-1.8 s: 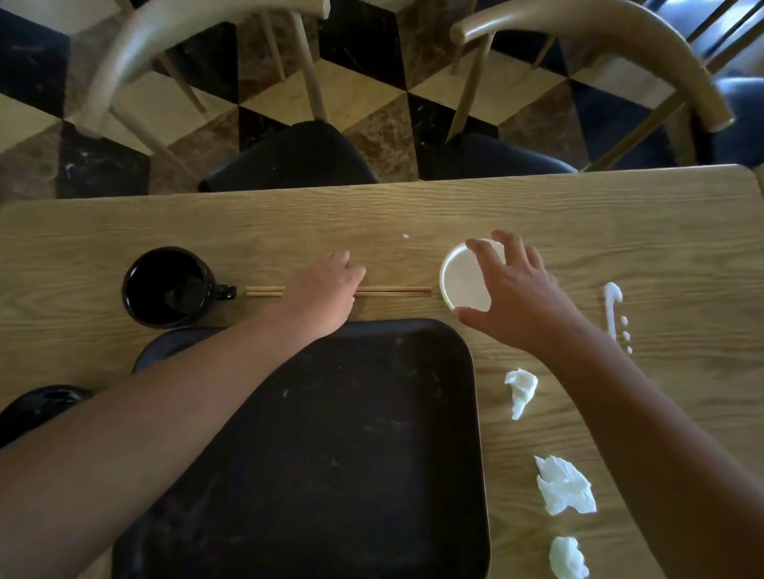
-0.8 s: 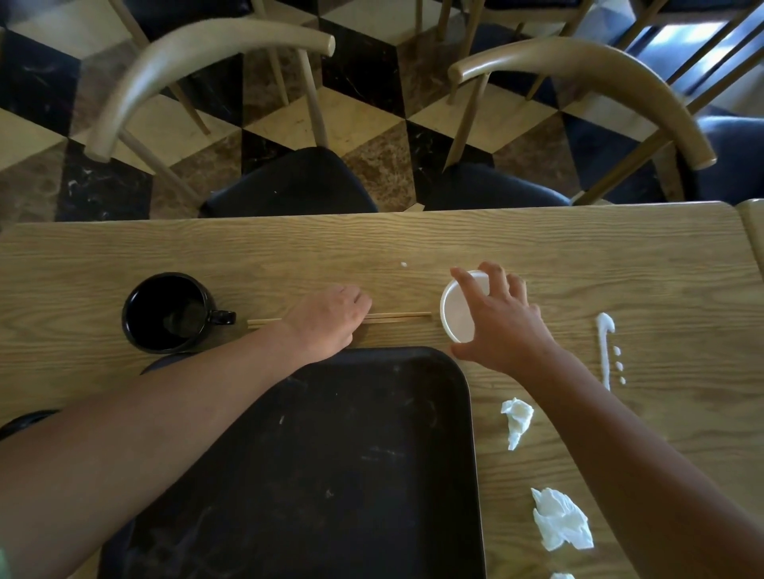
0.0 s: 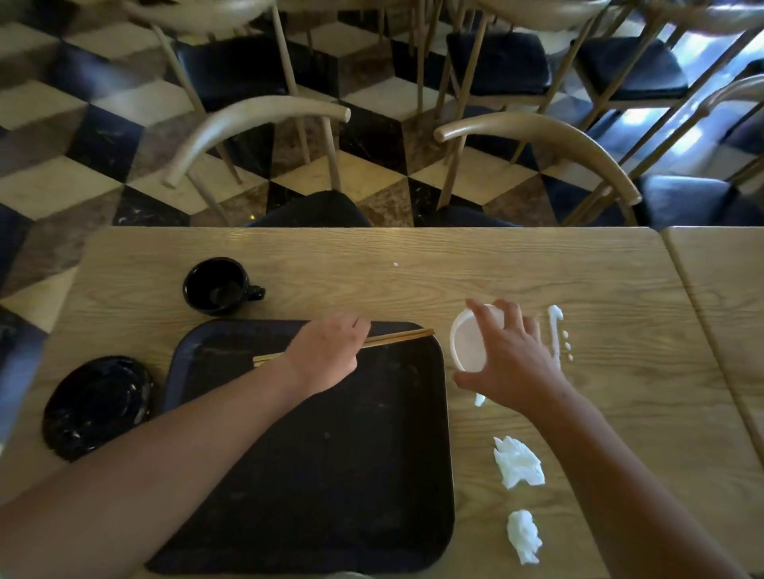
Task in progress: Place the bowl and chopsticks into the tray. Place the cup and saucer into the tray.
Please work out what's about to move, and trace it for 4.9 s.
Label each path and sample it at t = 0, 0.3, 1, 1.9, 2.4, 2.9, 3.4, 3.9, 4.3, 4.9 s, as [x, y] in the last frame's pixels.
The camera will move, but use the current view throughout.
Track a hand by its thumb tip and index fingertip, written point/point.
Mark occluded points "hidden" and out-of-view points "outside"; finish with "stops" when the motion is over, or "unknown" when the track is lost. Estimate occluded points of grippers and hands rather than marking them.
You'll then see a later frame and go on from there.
white bowl: [482, 341] [456, 375] [408, 380] [404, 358] stops
pair of wooden chopsticks: [344, 346] [312, 385] [299, 364] [304, 338] stops
left hand: [343, 354]/[353, 343] [314, 395]/[326, 381] [303, 372]/[318, 352] [294, 352]/[311, 336] [299, 351]/[312, 332] [284, 423]/[278, 403] [212, 512]/[211, 505] [90, 482]/[87, 494] [32, 443]/[36, 430] [55, 419]/[62, 414]
right hand: [450, 378]/[470, 297] [427, 417]/[445, 329] [371, 410]/[398, 334] [372, 388]/[393, 318] [365, 385]/[397, 313] [370, 418]/[380, 386] [361, 471]/[371, 463] [294, 421]/[302, 415] [252, 338]/[262, 334] [238, 290]/[254, 296]

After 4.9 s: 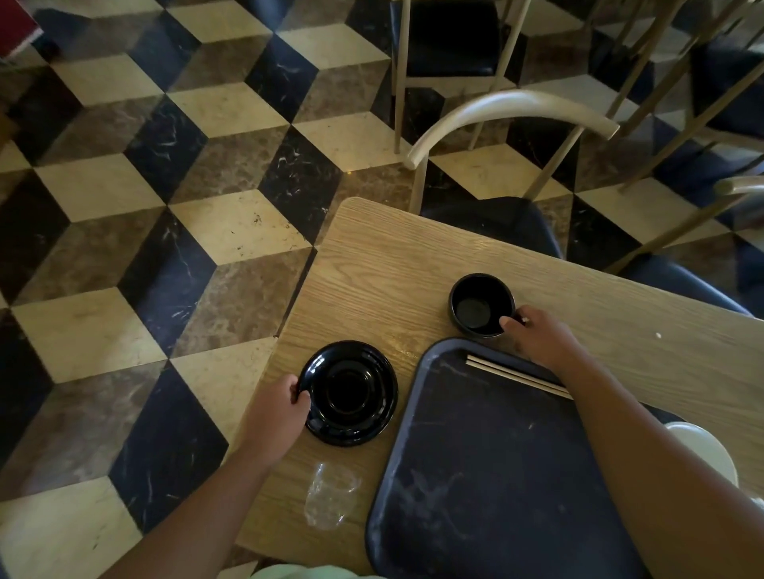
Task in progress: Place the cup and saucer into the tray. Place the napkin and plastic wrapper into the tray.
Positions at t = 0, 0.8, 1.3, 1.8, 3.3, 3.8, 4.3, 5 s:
black cup: [481, 306] [487, 305] [550, 341] [572, 418] [483, 418] [474, 411] [472, 405] [467, 403]
black saucer: [347, 393] [351, 392] [404, 401] [479, 433] [471, 422] [461, 416] [461, 410] [462, 408]
left hand: [306, 389]/[305, 383] [312, 400]/[315, 399] [363, 417]/[367, 411] [439, 449]/[441, 444] [432, 436]/[440, 434] [421, 428]/[430, 428] [420, 421]/[427, 428] [431, 483]/[420, 486]
right hand: [501, 317]/[507, 325] [507, 314]/[504, 329] [576, 359]/[567, 373] [601, 434]/[596, 456] [508, 430]/[516, 451] [497, 421]/[507, 442] [494, 415]/[504, 431] [555, 478]/[562, 467]

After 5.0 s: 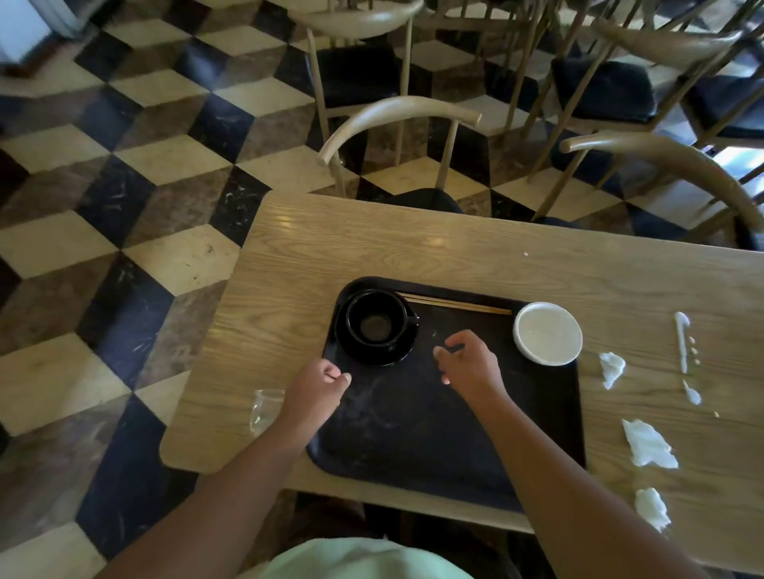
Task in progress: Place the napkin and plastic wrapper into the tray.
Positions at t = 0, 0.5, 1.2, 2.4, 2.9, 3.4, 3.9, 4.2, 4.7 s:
clear crumpled plastic wrapper: [267, 409] [267, 409] [270, 409] [274, 403] [312, 398] [343, 385] [346, 391] stops
crumpled white napkin: [611, 368] [611, 368] [611, 368] [611, 368] [611, 368] [611, 368] [624, 360] [627, 363] [573, 388]
crumpled white napkin: [648, 444] [648, 444] [648, 444] [648, 444] [644, 434] [636, 409] [610, 365] [613, 367] [565, 393]
crumpled white napkin: [652, 507] [652, 507] [651, 506] [635, 494] [632, 458] [626, 428] [600, 376] [601, 375] [557, 406]
left hand: [347, 374]/[341, 380] [342, 461]/[327, 447] [296, 434]/[259, 404] [298, 419]/[263, 384] [336, 414]/[306, 370] [365, 399]/[337, 354] [368, 399]/[339, 357] [372, 400]/[343, 358] [365, 409]/[337, 366]
right hand: [437, 347]/[447, 343] [550, 470]/[551, 462] [658, 520]/[664, 500] [629, 501]/[632, 482] [628, 468]/[631, 450] [623, 432]/[625, 417] [599, 382]/[600, 351] [600, 382]/[601, 361] [552, 408]/[555, 383]

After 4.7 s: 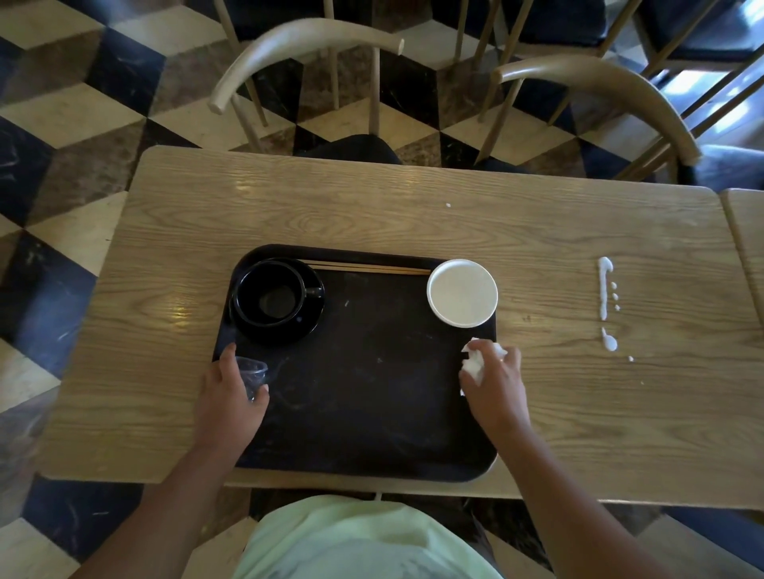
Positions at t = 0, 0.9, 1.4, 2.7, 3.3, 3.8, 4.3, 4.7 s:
crumpled white napkin: [487, 349] [460, 353] stops
crumpled white napkin: [477, 356] [463, 392] [472, 390] [529, 365] [609, 240] [579, 383] [627, 271] [596, 350]
crumpled white napkin: [472, 369] [449, 431] [456, 439] stops
left hand: [267, 393]/[231, 351] [271, 414]/[228, 365] [386, 387]/[383, 372] [433, 359]/[421, 325] stops
right hand: [464, 373]/[469, 346] [447, 448]/[457, 396] [469, 459]/[467, 427] [534, 370]/[529, 362] [621, 255]/[609, 241] [595, 395]/[581, 386] [646, 286]/[628, 276] [613, 358]/[599, 354]

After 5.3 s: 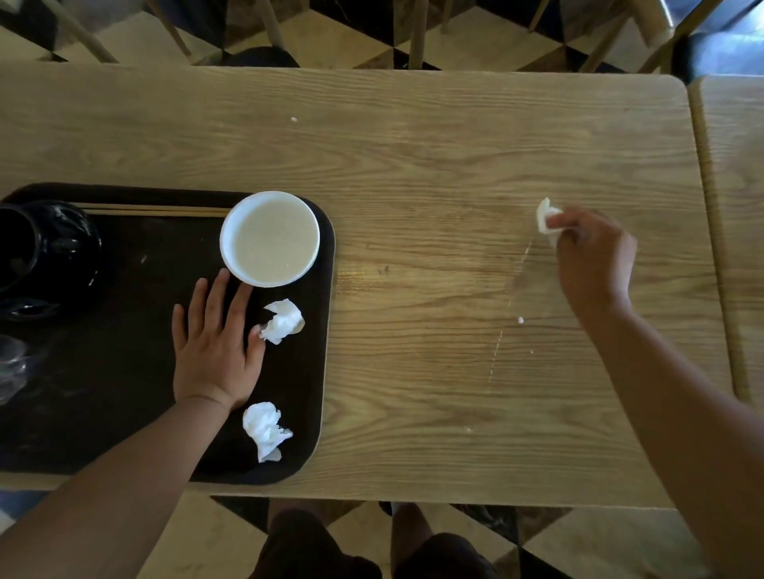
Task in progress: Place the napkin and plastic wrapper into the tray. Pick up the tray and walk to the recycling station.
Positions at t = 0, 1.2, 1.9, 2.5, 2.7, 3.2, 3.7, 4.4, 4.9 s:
white bowl: [270, 239] [270, 239] [270, 239] [270, 239] [270, 239] [270, 239] [270, 239] [274, 238] [229, 179]
pair of wooden chopsticks: [143, 210] [143, 210] [143, 210] [143, 210] [143, 210] [143, 210] [143, 210] [145, 209] [62, 154]
black cup: [14, 248] [14, 248] [14, 248] [14, 248] [14, 248] [14, 248] [14, 248] [12, 251] outside
black saucer: [41, 261] [41, 261] [41, 261] [41, 261] [41, 261] [41, 261] [41, 261] [43, 263] outside
clear crumpled plastic wrapper: [11, 368] [11, 368] [11, 368] [11, 368] [11, 368] [11, 368] [11, 368] [26, 375] outside
crumpled white napkin: [282, 320] [282, 320] [282, 320] [282, 320] [282, 320] [282, 320] [282, 320] [283, 320] [249, 294]
crumpled white napkin: [549, 220] [428, 368] [282, 366] [265, 370] [271, 376] [271, 376] [271, 376] [273, 377] [235, 369]
crumpled white napkin: [265, 430] [265, 430] [265, 430] [265, 430] [265, 430] [265, 430] [265, 430] [269, 432] [230, 444]
dark rectangular tray: [131, 330] [131, 330] [131, 330] [131, 330] [131, 330] [131, 330] [150, 327] [155, 331] [75, 321]
left hand: [253, 329]/[242, 285] [255, 329]/[244, 285] [186, 360]/[200, 318] [138, 368]/[166, 330] [66, 371]/[100, 349] outside outside outside outside
right hand: [572, 241]/[547, 224] [442, 378]/[423, 369] [290, 386]/[277, 376] [274, 393]/[266, 364] [280, 372]/[278, 354] [337, 364]/[349, 342] [331, 329]/[337, 339] [330, 328]/[341, 345] [312, 302]/[326, 323]

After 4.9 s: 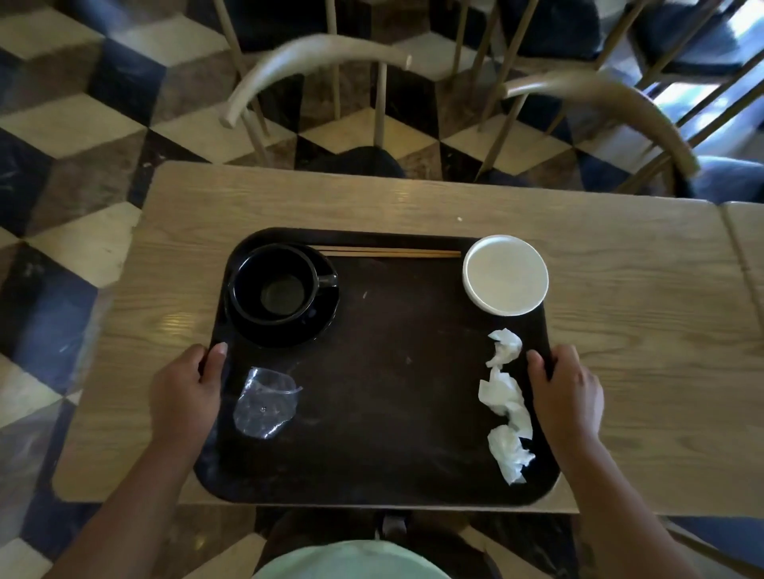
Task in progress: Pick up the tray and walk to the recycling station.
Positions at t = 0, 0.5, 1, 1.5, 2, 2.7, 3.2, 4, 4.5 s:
white bowl: [505, 275] [519, 205] [436, 231] [69, 436] outside hidden hidden hidden hidden
pair of wooden chopsticks: [381, 252] [355, 200] [241, 278] outside outside hidden hidden hidden hidden
black cup: [275, 285] [200, 248] [41, 417] outside outside hidden hidden hidden hidden
black saucer: [283, 295] [220, 267] [91, 420] outside outside hidden hidden hidden hidden
clear crumpled plastic wrapper: [266, 402] [211, 410] outside outside outside outside outside hidden hidden
crumpled white napkin: [504, 347] [526, 302] [483, 337] [241, 493] outside hidden hidden hidden hidden
crumpled white napkin: [505, 399] [538, 372] [524, 422] [323, 566] outside hidden hidden hidden hidden
crumpled white napkin: [510, 452] [552, 446] [567, 503] outside outside outside outside hidden hidden
dark rectangular tray: [378, 364] [363, 353] [320, 459] outside outside outside outside hidden hidden
left hand: [220, 345]/[208, 382] [141, 333]/[149, 372] outside outside outside unknown
right hand: [535, 354]/[550, 369] [568, 304]/[586, 326] [521, 311]/[543, 324] [306, 371]/[331, 363] outside outside outside outside unknown

